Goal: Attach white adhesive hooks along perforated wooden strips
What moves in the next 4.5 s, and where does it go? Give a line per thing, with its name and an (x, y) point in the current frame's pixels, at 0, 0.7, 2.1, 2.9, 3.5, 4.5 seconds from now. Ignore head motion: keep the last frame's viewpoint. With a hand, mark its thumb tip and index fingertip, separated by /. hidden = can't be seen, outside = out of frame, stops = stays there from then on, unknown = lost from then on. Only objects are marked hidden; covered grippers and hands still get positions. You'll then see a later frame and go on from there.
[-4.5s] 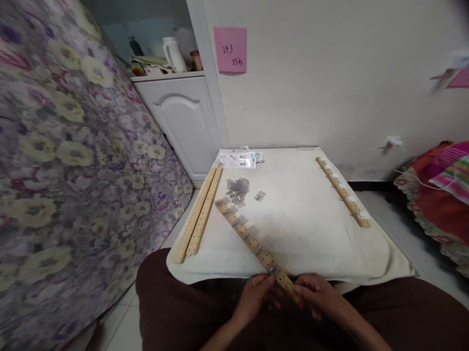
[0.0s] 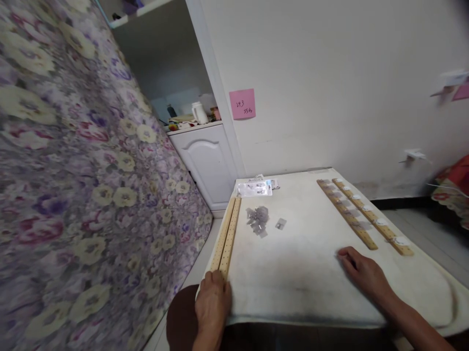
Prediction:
perforated wooden strip: (230, 239) (232, 237) (311, 279) (303, 266) (300, 258) (298, 259)
left hand: (224, 283)/(222, 280) (231, 275)/(226, 271) (256, 299)/(263, 281) (242, 272)/(238, 258) (243, 258)/(243, 251) (242, 258)/(242, 249)
right hand: (341, 256)/(341, 257) (340, 256)/(339, 258) (379, 257)/(377, 257) (379, 266)/(381, 266) (375, 262)/(378, 266) (284, 225)/(284, 220)

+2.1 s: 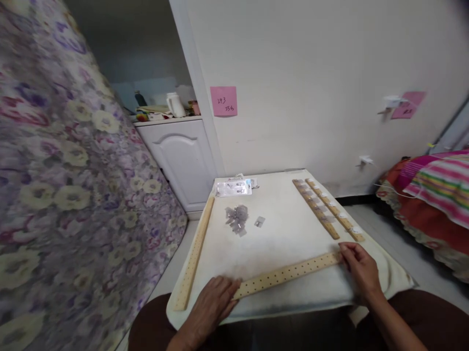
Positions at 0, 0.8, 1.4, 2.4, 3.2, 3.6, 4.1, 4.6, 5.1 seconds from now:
perforated wooden strip: (287, 273) (280, 261) (278, 254) (275, 255) (275, 255) (278, 257) stops
clear adhesive hook: (259, 221) (259, 221) (259, 221) (258, 222) (251, 227) (226, 252) (224, 256) stops
left hand: (234, 301)/(242, 281) (220, 275)/(216, 261) (221, 260)/(221, 253) (221, 261)/(220, 251) (221, 264)/(221, 253) (219, 269)/(220, 258) (221, 267)/(222, 259) (221, 263)/(222, 259) (221, 262)/(223, 258)
right hand: (341, 246)/(340, 247) (342, 254)/(343, 254) (338, 251)/(340, 254) (263, 224)/(263, 219) (255, 227)/(255, 225) (229, 250)/(228, 247) (231, 251)/(229, 249) (231, 250)/(228, 249) (229, 257)/(228, 249)

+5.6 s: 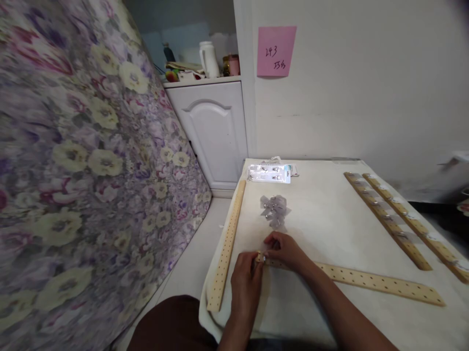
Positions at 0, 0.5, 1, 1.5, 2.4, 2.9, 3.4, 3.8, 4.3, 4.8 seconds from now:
perforated wooden strip: (344, 276) (344, 275) (344, 275) (342, 275) (341, 278) (330, 290) (327, 291) (322, 291) (324, 292) (326, 293)
clear adhesive hook: (262, 254) (262, 253) (262, 254) (261, 252) (262, 253) (256, 235) stops
clear adhesive hook: hidden hidden hidden hidden hidden hidden (280, 230) (278, 225) (280, 225) (270, 256)
left hand: (260, 262)/(262, 257) (260, 262)/(261, 256) (261, 260)/(262, 256) (261, 260)/(262, 257) (257, 260)/(257, 249) (249, 247)/(247, 233) (251, 247)/(247, 234) (252, 249)/(248, 235) (253, 251)/(249, 236) (269, 259)/(273, 261)
right hand: (267, 255)/(266, 245) (267, 254)/(265, 243) (266, 255)/(266, 243) (266, 255)/(265, 243) (343, 285)/(337, 277) (320, 290)/(322, 287) (301, 251)/(301, 252) (278, 225)/(282, 221) (280, 229)/(284, 220) (278, 264)/(268, 251)

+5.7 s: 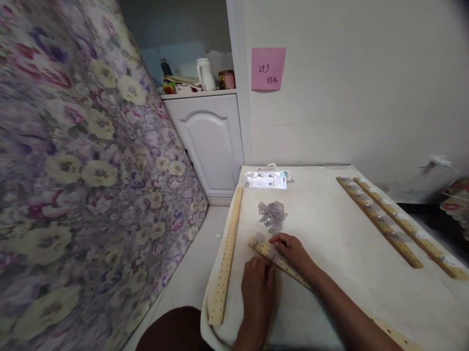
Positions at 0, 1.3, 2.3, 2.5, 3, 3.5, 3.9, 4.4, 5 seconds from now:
perforated wooden strip: (321, 294) (316, 291) (313, 289) (314, 290) (318, 291) (304, 293) (301, 292) (298, 288) (297, 287)
left hand: (270, 267)/(272, 269) (269, 264)/(271, 265) (271, 265)/(271, 265) (271, 265)/(271, 267) (270, 269)/(269, 269) (269, 270)/(265, 267) (269, 270)/(265, 268) (267, 270)/(264, 259) (267, 268)/(265, 260)
right hand: (278, 244)/(270, 244) (274, 246)/(271, 243) (275, 248)/(272, 241) (283, 251)/(280, 242) (327, 302)/(325, 291) (317, 315)/(319, 308) (300, 272)/(296, 260) (276, 249)/(273, 242) (276, 248)/(271, 245)

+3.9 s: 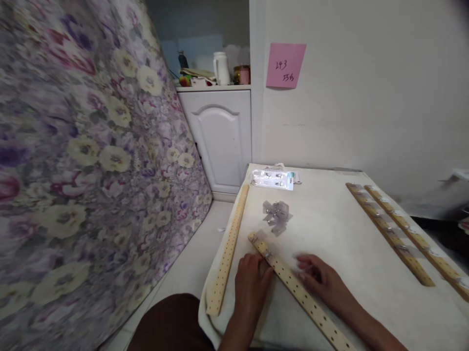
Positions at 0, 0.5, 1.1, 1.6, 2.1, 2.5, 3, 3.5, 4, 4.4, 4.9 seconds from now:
left hand: (270, 268)/(266, 265) (267, 268)/(265, 257) (267, 266)/(267, 258) (267, 264)/(266, 258) (261, 264)/(264, 258) (264, 265)/(268, 256) (263, 267)/(267, 255) (261, 267)/(268, 257) (262, 264)/(267, 256) (261, 263)/(259, 249) (259, 265)/(256, 249)
right hand: (302, 274)/(297, 262) (278, 249)/(275, 241) (278, 247)/(274, 244) (274, 251)/(273, 245) (272, 252)/(273, 245) (272, 252)/(274, 246) (272, 252)/(274, 246) (272, 252)/(273, 245) (275, 248)/(276, 243) (277, 231)/(283, 224) (287, 233)/(292, 237)

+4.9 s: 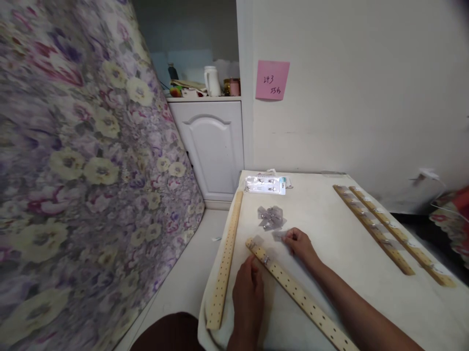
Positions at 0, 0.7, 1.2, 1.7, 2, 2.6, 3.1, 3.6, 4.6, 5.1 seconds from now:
perforated wooden strip: (298, 295) (308, 309) stops
clear adhesive hook: (279, 236) (281, 272) (287, 275) stops
left hand: (259, 272)/(255, 256) (276, 275)/(278, 292) (280, 281)/(281, 299) (273, 286)/(277, 288) (276, 290)/(280, 286) (279, 288)/(281, 287) (279, 286)/(281, 286) (278, 286)/(281, 286) (276, 288)/(282, 279) (272, 287)/(281, 278)
right hand: (283, 237)/(288, 240) (295, 278)/(293, 281) (293, 274)/(290, 267) (291, 269)/(287, 265) (291, 270)/(286, 266) (292, 269)/(286, 264) (291, 270)/(286, 264) (288, 274)/(286, 264) (287, 273)/(285, 264) (292, 271)/(291, 261)

